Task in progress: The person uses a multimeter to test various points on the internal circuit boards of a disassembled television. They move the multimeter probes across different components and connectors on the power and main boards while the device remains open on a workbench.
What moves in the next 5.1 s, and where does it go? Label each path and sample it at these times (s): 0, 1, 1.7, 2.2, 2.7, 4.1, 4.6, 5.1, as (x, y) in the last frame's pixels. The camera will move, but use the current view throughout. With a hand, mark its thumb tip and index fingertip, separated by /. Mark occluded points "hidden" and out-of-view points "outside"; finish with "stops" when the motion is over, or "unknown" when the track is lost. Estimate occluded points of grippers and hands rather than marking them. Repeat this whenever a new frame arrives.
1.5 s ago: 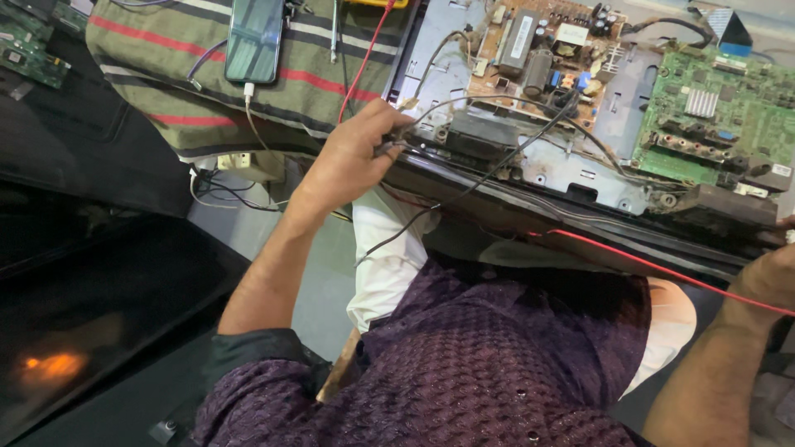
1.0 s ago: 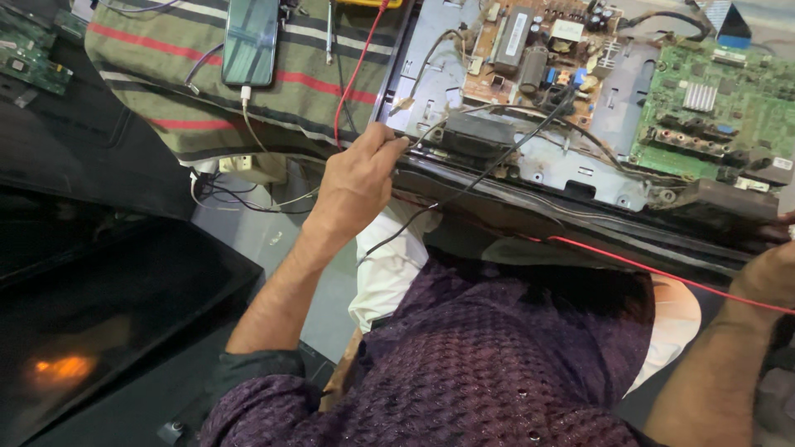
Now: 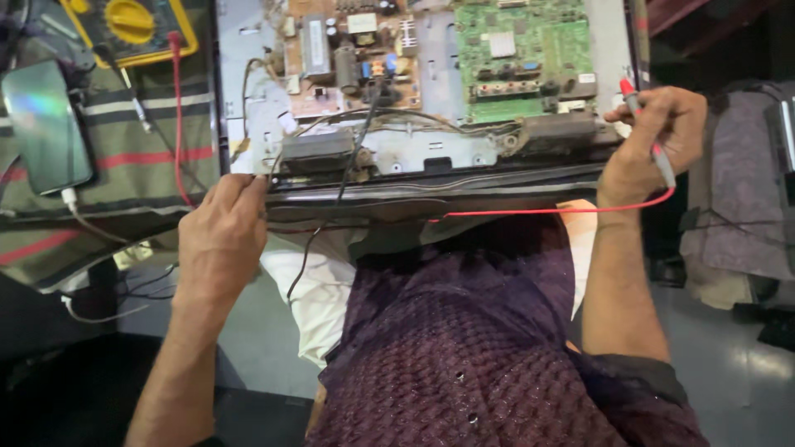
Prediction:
grey multimeter probe with red tip: (647, 130) (784, 73) outside (792, 55) (788, 52) outside outside outside
grey multimeter probe with black tip: hidden hidden (570, 40) (546, 78) (543, 80) (532, 98) stops
left hand: (257, 205)/(264, 181) (261, 142)/(248, 105) (590, 43)/(578, 16) (561, 88)/(568, 43) (560, 77)/(554, 46) (545, 109)/(536, 69) (547, 101)/(537, 65) (548, 101)/(537, 67)
right hand: (664, 95)/(650, 103) (769, 50)/(789, 28) outside (787, 38)/(780, 27) (790, 37)/(774, 34) outside outside outside

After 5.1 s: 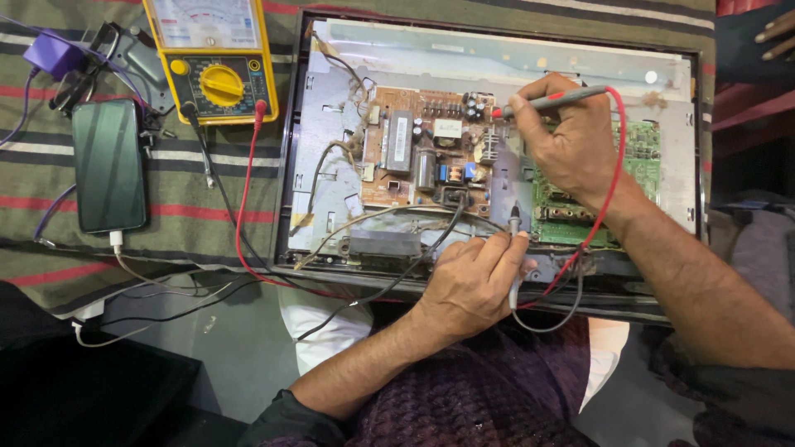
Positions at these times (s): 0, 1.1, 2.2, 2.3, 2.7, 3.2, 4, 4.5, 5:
grey multimeter probe with red tip: (550, 101) (568, 106) (563, 104) (562, 105) (558, 94) (518, 77) (512, 84) (529, 82) (526, 80)
grey multimeter probe with black tip: (514, 261) (536, 255) (533, 255) (533, 255) (523, 259) (497, 271) (504, 274) (513, 268) (510, 268)
left hand: (529, 268)/(523, 236) (550, 266)/(545, 236) (550, 265)/(540, 234) (548, 265)/(540, 234) (526, 272)/(528, 238) (508, 278)/(506, 247) (517, 282)/(513, 250) (525, 276)/(520, 249) (523, 276)/(518, 247)
right hand: (516, 101)/(519, 110) (530, 109)/(537, 115) (528, 107)/(535, 115) (528, 106)/(534, 114) (522, 95)/(531, 107) (487, 79)/(497, 101) (486, 92)/(498, 113) (498, 87)/(512, 104) (497, 87)/(508, 104)

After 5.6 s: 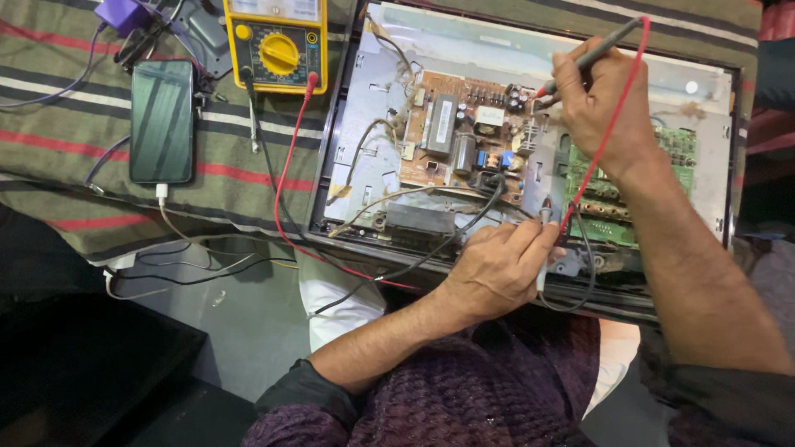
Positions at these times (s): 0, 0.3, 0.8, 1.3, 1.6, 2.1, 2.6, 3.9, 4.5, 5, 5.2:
grey multimeter probe with red tip: (590, 56) (593, 54) (589, 55) (584, 52) (572, 56) (593, 44) (589, 43) (575, 57) (567, 53) (491, 54) (502, 48)
grey multimeter probe with black tip: (543, 246) (540, 246) (541, 245) (539, 247) (543, 244) (557, 233) (549, 236) (539, 247) (534, 252) (537, 252) (542, 253)
right hand: (555, 56)/(560, 82) (564, 51)/(569, 79) (559, 51)/(564, 78) (554, 50)/(559, 75) (546, 58)/(555, 77) (560, 48)/(570, 71) (555, 46)/(569, 70) (542, 59)/(553, 78) (527, 59)/(531, 66) (465, 60)/(472, 66) (473, 52)/(474, 51)

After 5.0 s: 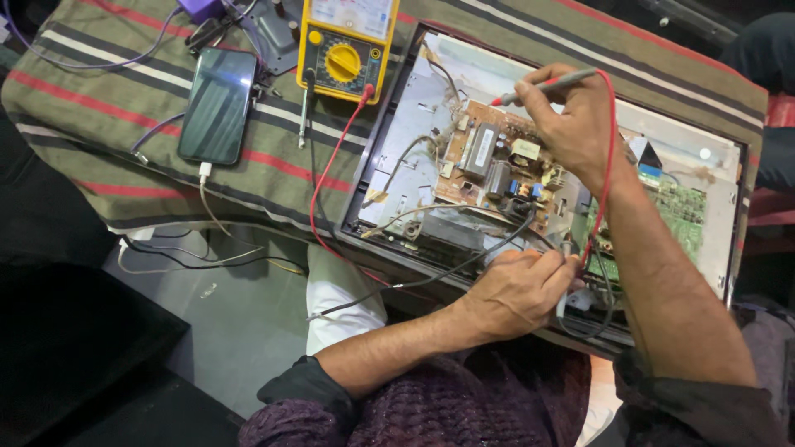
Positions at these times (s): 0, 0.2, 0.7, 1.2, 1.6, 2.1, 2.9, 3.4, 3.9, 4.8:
grey multimeter probe with red tip: (544, 87) (557, 83) (382, 37) (335, 36) (334, 35) (465, 15) (543, 86) (542, 95) (554, 94) (545, 92)
left hand: (575, 287)/(576, 262) (573, 288)/(579, 260) (557, 298)/(561, 280) (547, 304)/(555, 287) (538, 306)/(551, 273) (530, 299)/(532, 280) (565, 283)/(564, 256) (576, 283)/(579, 263) (585, 286)/(589, 259) (582, 283)/(582, 260)
right hand: (520, 88)/(523, 95) (530, 83)/(529, 82) (407, 77)/(404, 73) (318, 85)/(344, 77) (310, 74)/(335, 74) (429, 5)/(446, 5) (520, 83)/(522, 88) (518, 89)/(525, 99) (527, 93)/(530, 98) (521, 86)/(525, 94)

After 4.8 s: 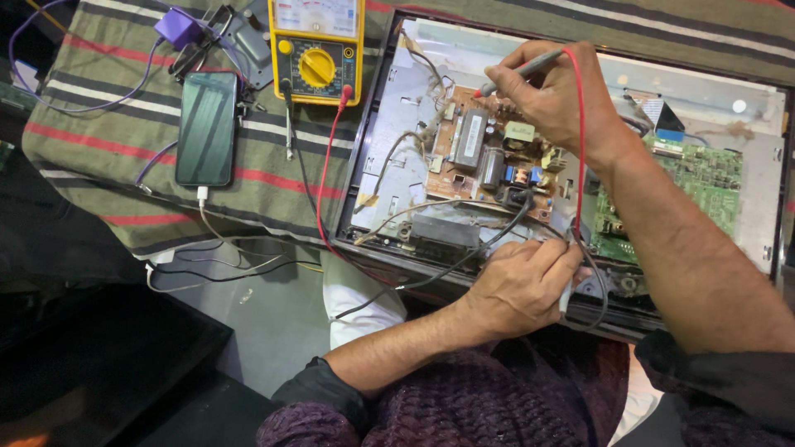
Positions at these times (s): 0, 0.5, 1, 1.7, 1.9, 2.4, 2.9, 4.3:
grey multimeter probe with red tip: (519, 72) (520, 73) (515, 71) (532, 65) (527, 68) (525, 72) (535, 70) (532, 68)
right hand: (491, 69)/(499, 76) (493, 68)/(500, 77) (489, 73)/(495, 75) (504, 57)/(514, 78) (504, 58)/(516, 73) (500, 67)/(512, 85) (511, 65)/(524, 86) (508, 58)/(524, 78)

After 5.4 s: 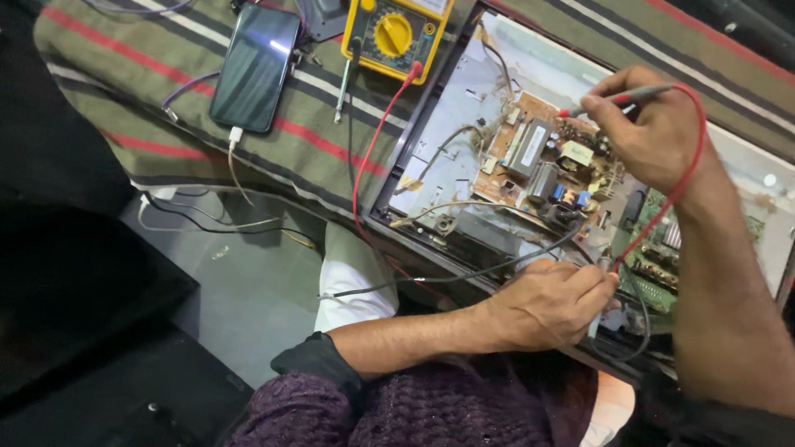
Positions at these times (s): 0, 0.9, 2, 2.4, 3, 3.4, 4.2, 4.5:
grey multimeter probe with red tip: (615, 101) (529, 106) (700, 66) (764, 69) (760, 80) (747, 84) outside (790, 383)
grey multimeter probe with black tip: (600, 304) hidden (580, 291) (590, 296) (598, 302) (604, 322) (421, 370) (394, 376)
left hand: (606, 309)/(614, 280) (574, 294)/(580, 261) (591, 299)/(594, 269) (604, 303)/(608, 274) (615, 312)/(616, 283) (616, 332)/(626, 307) (430, 393)/(434, 349) (410, 394)/(408, 345)
right hand: (590, 103)/(595, 102) (497, 104)/(516, 116) (682, 44)/(677, 66) outside/(759, 79) (775, 72)/(761, 82) (781, 52)/(763, 86) outside/(790, 330) (793, 369)/(780, 358)

